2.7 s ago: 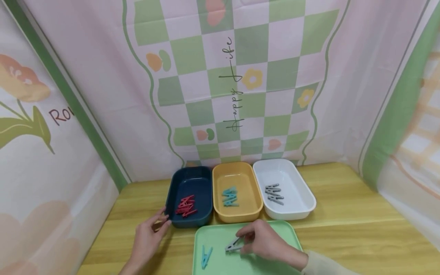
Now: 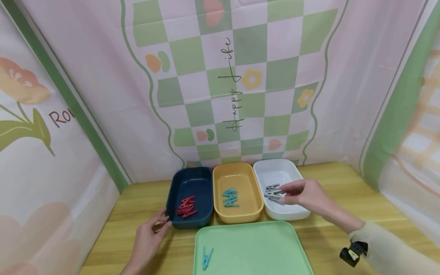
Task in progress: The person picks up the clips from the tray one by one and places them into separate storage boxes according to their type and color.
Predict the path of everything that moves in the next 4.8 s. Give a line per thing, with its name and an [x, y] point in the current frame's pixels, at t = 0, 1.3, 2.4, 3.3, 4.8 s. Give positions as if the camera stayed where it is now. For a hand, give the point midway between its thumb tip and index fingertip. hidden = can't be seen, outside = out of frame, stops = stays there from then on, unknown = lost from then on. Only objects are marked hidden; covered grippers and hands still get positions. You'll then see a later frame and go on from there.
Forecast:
gray clothespin: [274, 196] [277, 195] [276, 202] [282, 210] [282, 210]
right hand: [289, 194] [289, 193] [289, 199] [291, 191] [289, 225]

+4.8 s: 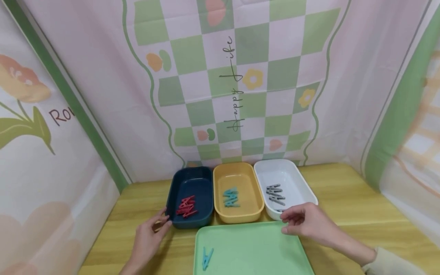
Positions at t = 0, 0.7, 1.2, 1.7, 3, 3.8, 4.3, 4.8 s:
right hand: [290, 225] [282, 238] [270, 243] [259, 248] [227, 250] stops

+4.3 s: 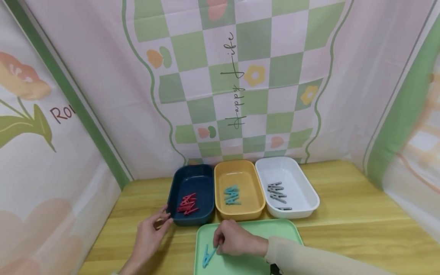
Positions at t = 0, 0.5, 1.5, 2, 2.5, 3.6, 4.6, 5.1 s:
teal clothespin: [208, 257] [207, 256] [225, 254] [226, 253] [232, 251] [235, 248] [237, 213] [234, 199]
right hand: [226, 250] [225, 250] [245, 254] [238, 248] [243, 252] [247, 245] [251, 213] [250, 199]

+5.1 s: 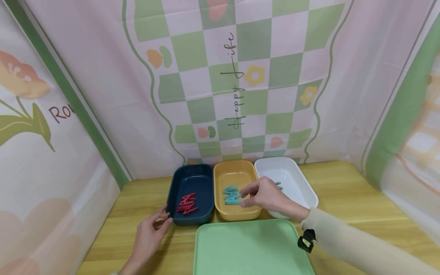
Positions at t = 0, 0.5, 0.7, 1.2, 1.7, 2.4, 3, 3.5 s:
teal clothespin: [234, 199] [232, 198] [231, 198] [230, 201] [231, 203] [230, 204] [236, 211] [236, 211]
right hand: [249, 199] [246, 195] [244, 195] [244, 200] [244, 201] [243, 202] [245, 194] [257, 207]

